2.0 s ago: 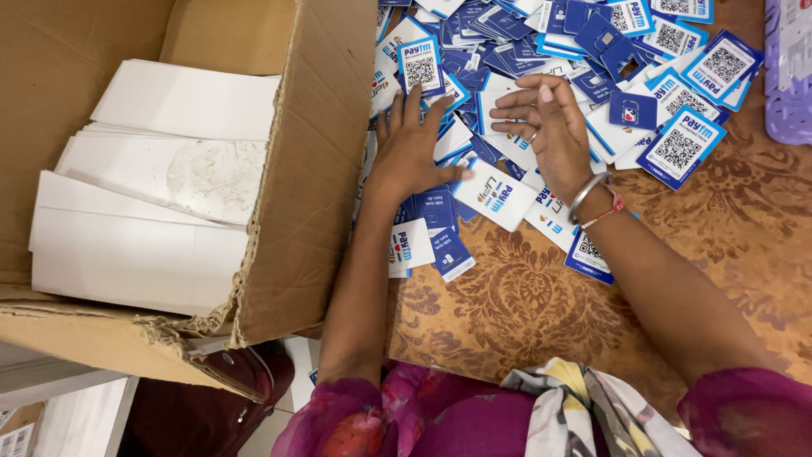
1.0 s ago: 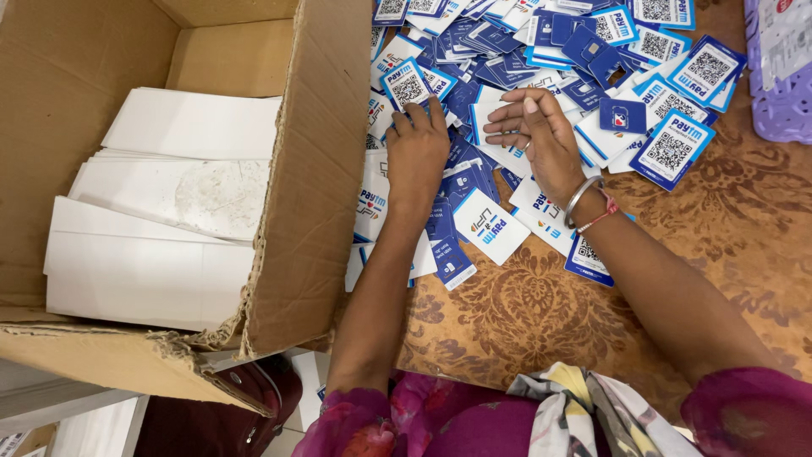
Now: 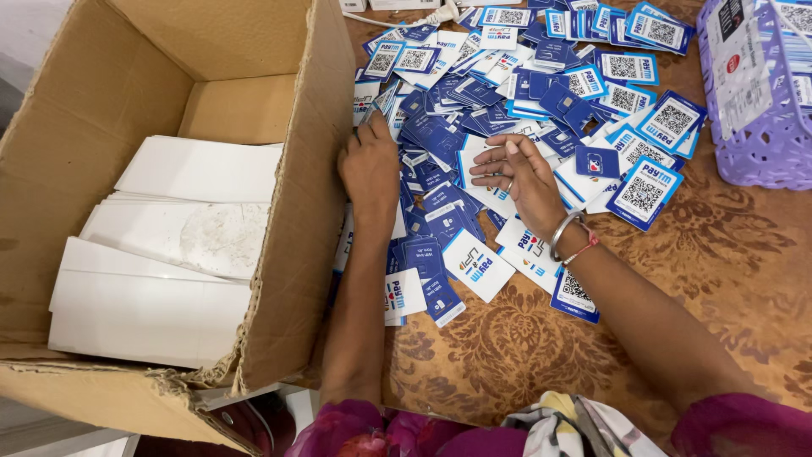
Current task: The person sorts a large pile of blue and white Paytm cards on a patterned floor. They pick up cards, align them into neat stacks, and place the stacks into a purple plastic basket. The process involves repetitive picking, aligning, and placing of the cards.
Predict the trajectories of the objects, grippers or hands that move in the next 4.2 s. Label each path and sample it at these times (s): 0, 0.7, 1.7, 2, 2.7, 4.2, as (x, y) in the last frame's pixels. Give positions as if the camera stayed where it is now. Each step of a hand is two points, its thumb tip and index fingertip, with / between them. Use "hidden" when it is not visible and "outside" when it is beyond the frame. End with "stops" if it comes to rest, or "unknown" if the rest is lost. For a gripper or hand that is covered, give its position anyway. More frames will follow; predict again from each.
stack of blue and white Paytm cards: (378, 104) (434, 111) (518, 161) (500, 153) (521, 152) (533, 162)
left hand: (376, 130)/(371, 113) (412, 119)/(415, 110) (499, 165)/(475, 144) (474, 159)/(449, 145) (504, 164)/(488, 142) (542, 213)/(509, 149)
right hand: (515, 144)/(489, 147) (544, 127)/(506, 119) (606, 121)/(547, 113) (595, 159)/(539, 109) (561, 143)/(510, 140) (581, 131)/(530, 111)

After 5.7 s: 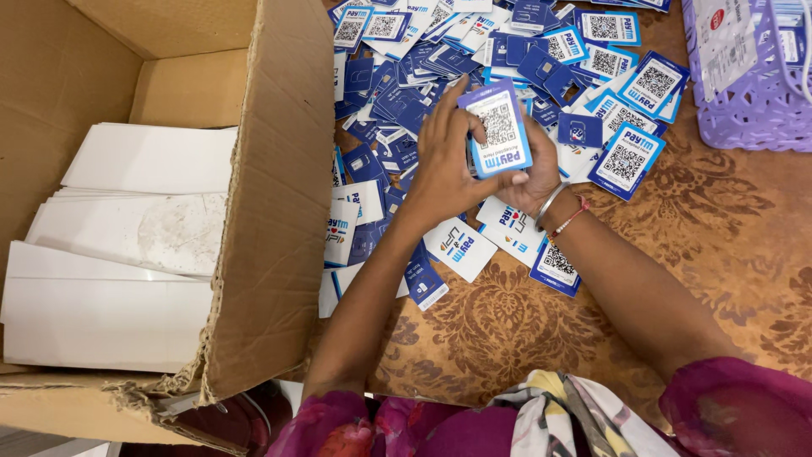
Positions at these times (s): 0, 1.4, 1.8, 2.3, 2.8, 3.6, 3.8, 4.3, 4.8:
stack of blue and white Paytm cards: (496, 129) (558, 108) (554, 104) (493, 133) (501, 147) (620, 114) (630, 121) stops
left hand: (521, 181)/(478, 133) (469, 200)/(491, 137) (439, 125)/(441, 106) (483, 115)/(465, 82) (526, 194)/(489, 90) (502, 194)/(509, 154) (557, 218)/(529, 138) (545, 177)/(543, 119) (500, 117)/(492, 100)
right hand: (524, 106)/(481, 104) (603, 76)/(559, 65) (600, 71)/(562, 52) (510, 113)/(487, 106) (513, 116)/(487, 111) (673, 86)/(611, 83) (684, 95)/(643, 84) (688, 94)/(651, 76) (679, 95)/(648, 75)

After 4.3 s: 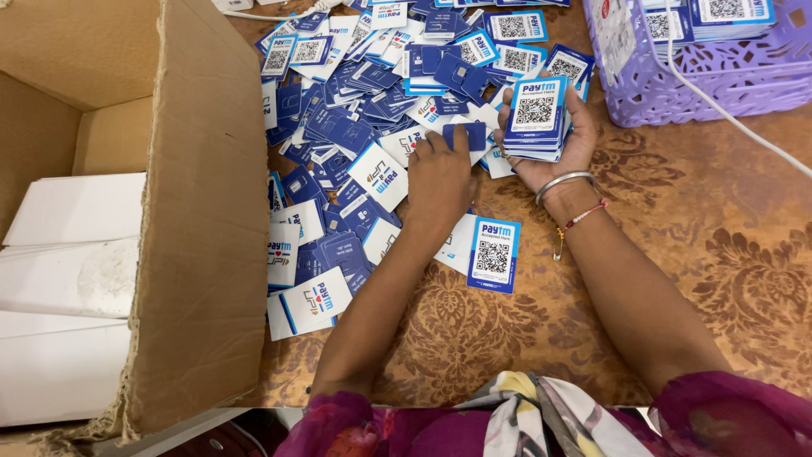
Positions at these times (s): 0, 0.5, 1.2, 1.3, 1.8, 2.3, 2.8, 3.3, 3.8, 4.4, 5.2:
stack of blue and white Paytm cards: (535, 117) (531, 118) (487, 129) (492, 129) (503, 140) (478, 186) (482, 166) (475, 167) (478, 169) (479, 178) (481, 169)
left hand: (469, 178)/(454, 124) (409, 128)/(402, 113) (459, 127)/(449, 106) (464, 137)/(452, 118) (484, 162)/(454, 181) (487, 247)/(477, 111) (488, 217)/(482, 109) (497, 226)/(468, 124) (485, 222)/(480, 110) (480, 223)/(489, 119) (488, 216)/(485, 108)
right hand: (575, 85)/(542, 73) (567, 87)/(540, 72) (509, 121)/(499, 102) (510, 119)/(501, 101) (513, 127)/(482, 107) (477, 172)/(465, 144) (496, 143)/(464, 116) (477, 144)/(463, 108) (495, 115)/(457, 121) (487, 125)/(447, 123) (503, 116)/(452, 125)

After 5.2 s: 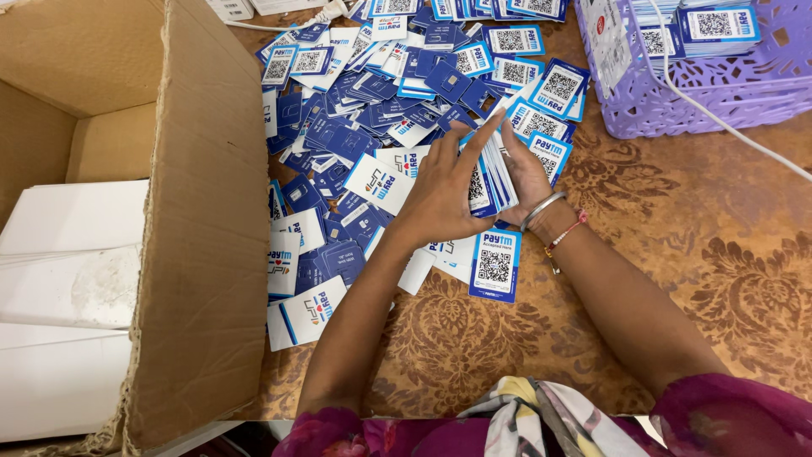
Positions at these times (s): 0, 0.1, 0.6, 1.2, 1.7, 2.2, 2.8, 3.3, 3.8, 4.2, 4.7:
stack of blue and white Paytm cards: (488, 175) (486, 167) (469, 156) (458, 162) (531, 203) (800, 2) (739, 30) (718, 57) stops
left hand: (496, 222)/(495, 115) (500, 208)/(480, 95) (474, 139)/(444, 94) (468, 152)/(458, 114) (509, 210)/(533, 160) (659, 121)/(674, 65) (684, 104)/(698, 81) (678, 104)/(703, 79) (685, 101)/(702, 79) stops
right hand: (511, 123)/(459, 131) (498, 122)/(466, 130) (493, 132)/(456, 140) (458, 177)/(459, 130) (535, 239)/(485, 181) (768, 82)/outside (763, 77)/(745, 18) (735, 102)/(724, 34) (736, 102)/(739, 42) (738, 98)/(761, 34) (744, 94)/(762, 14)

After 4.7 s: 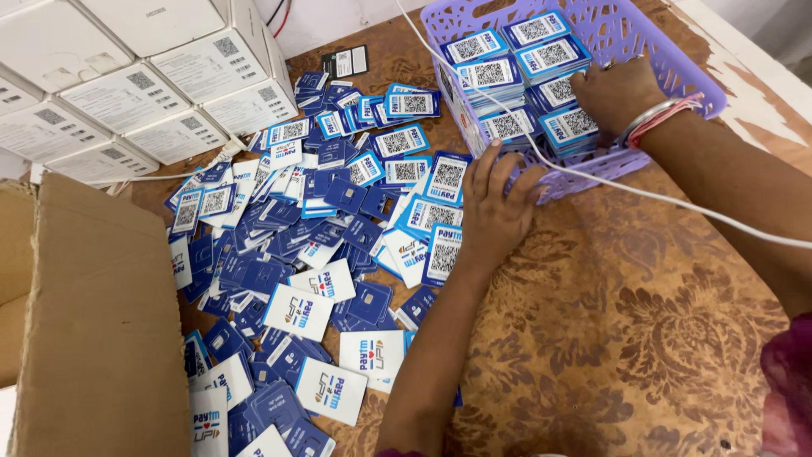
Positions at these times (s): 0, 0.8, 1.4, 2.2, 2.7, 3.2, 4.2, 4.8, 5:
stack of blue and white Paytm cards: hidden hidden hidden (230, 380) (304, 317) (350, 289) (467, 236) (483, 226) (487, 225)
left hand: (544, 186)/(540, 171) outside outside (272, 441)/(196, 411) (258, 407)/(227, 381) (341, 306)/(311, 273) (392, 327)/(395, 305) (425, 201)/(391, 192) (449, 232)/(397, 206)
right hand: (603, 150)/(587, 88) (572, 271)/(557, 263) (289, 411)/(270, 398) (241, 400)/(222, 354) (299, 318)/(286, 308) (364, 260)/(323, 282) (481, 210)/(456, 204) (485, 213)/(474, 179) (500, 200)/(483, 182)

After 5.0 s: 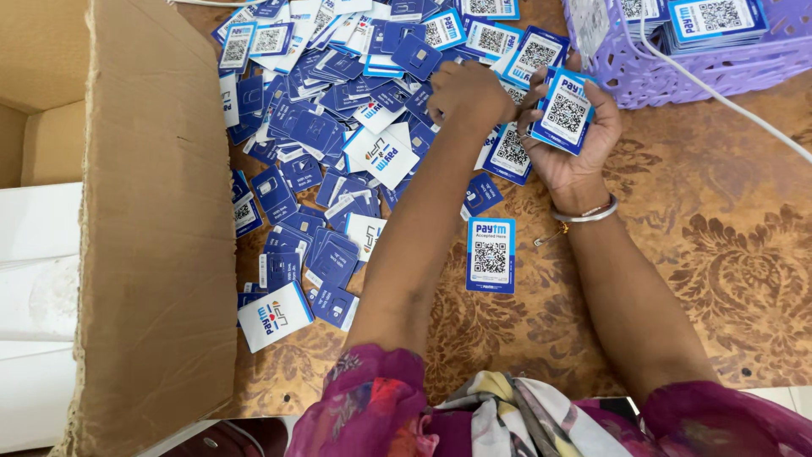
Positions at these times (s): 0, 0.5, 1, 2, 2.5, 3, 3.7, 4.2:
stack of blue and white Paytm cards: (565, 112) (563, 111) (536, 116) (492, 135) (517, 128) (505, 123) (499, 142) (492, 144)
left hand: (512, 119)/(462, 79) (496, 108)/(486, 89) (433, 92)/(410, 53) (464, 116)/(492, 73) (467, 58)/(484, 14) (475, 94)/(484, 60) (506, 183)/(505, 81) (493, 178)/(493, 93)
right hand: (592, 83)/(579, 57) (596, 81)/(577, 55) (571, 82)/(555, 62) (550, 74)/(492, 78) (532, 87)/(499, 72) (535, 80)/(490, 77) (540, 75)/(487, 81) (524, 80)/(480, 85)

